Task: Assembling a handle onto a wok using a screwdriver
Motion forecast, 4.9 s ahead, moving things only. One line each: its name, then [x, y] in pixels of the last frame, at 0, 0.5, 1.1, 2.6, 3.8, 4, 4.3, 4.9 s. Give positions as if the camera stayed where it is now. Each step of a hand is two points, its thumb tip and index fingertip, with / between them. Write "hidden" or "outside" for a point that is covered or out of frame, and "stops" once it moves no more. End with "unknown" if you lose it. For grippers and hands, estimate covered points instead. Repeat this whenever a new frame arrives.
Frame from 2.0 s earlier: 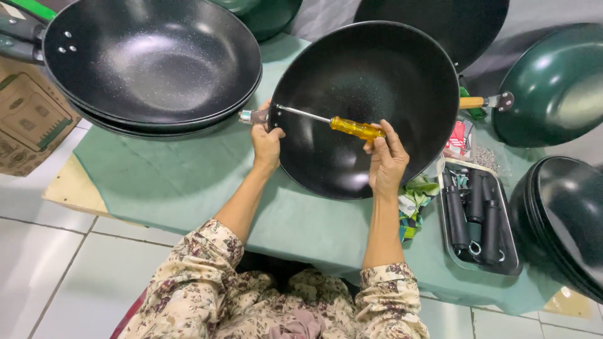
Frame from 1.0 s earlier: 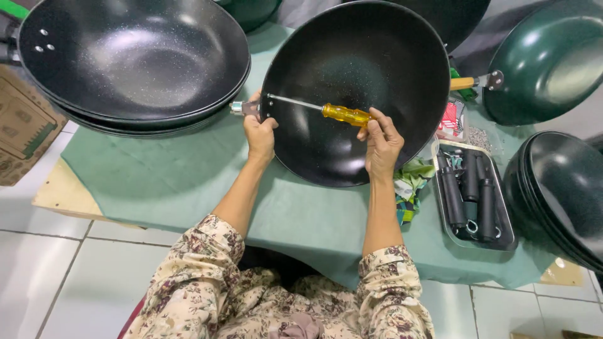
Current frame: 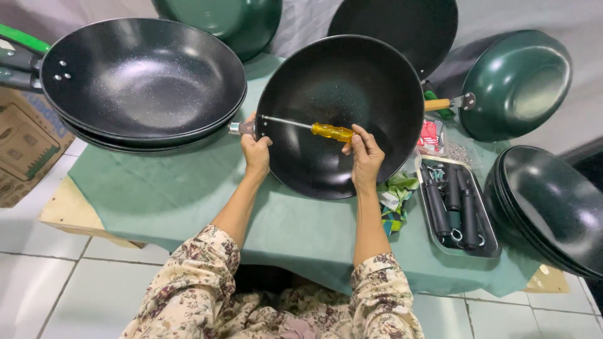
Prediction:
right hand: [354, 135]/[355, 124] [352, 137]/[355, 123] [352, 137]/[354, 125] [358, 131]/[362, 115] [360, 132]/[363, 117] [360, 131]/[364, 117] [361, 131]/[362, 116] [364, 133]/[370, 115]

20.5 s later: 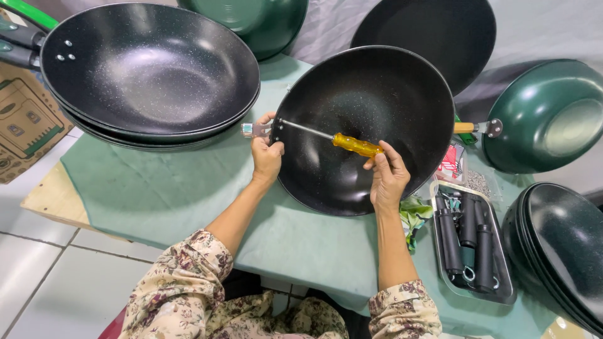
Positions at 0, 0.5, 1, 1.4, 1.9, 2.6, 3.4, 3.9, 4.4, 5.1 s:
left hand: [281, 148]/[275, 118] [281, 150]/[276, 119] [281, 150]/[277, 119] [281, 150]/[276, 120] [283, 152]/[280, 120] [284, 152]/[282, 154] [285, 151]/[283, 155] [283, 150]/[283, 154] stops

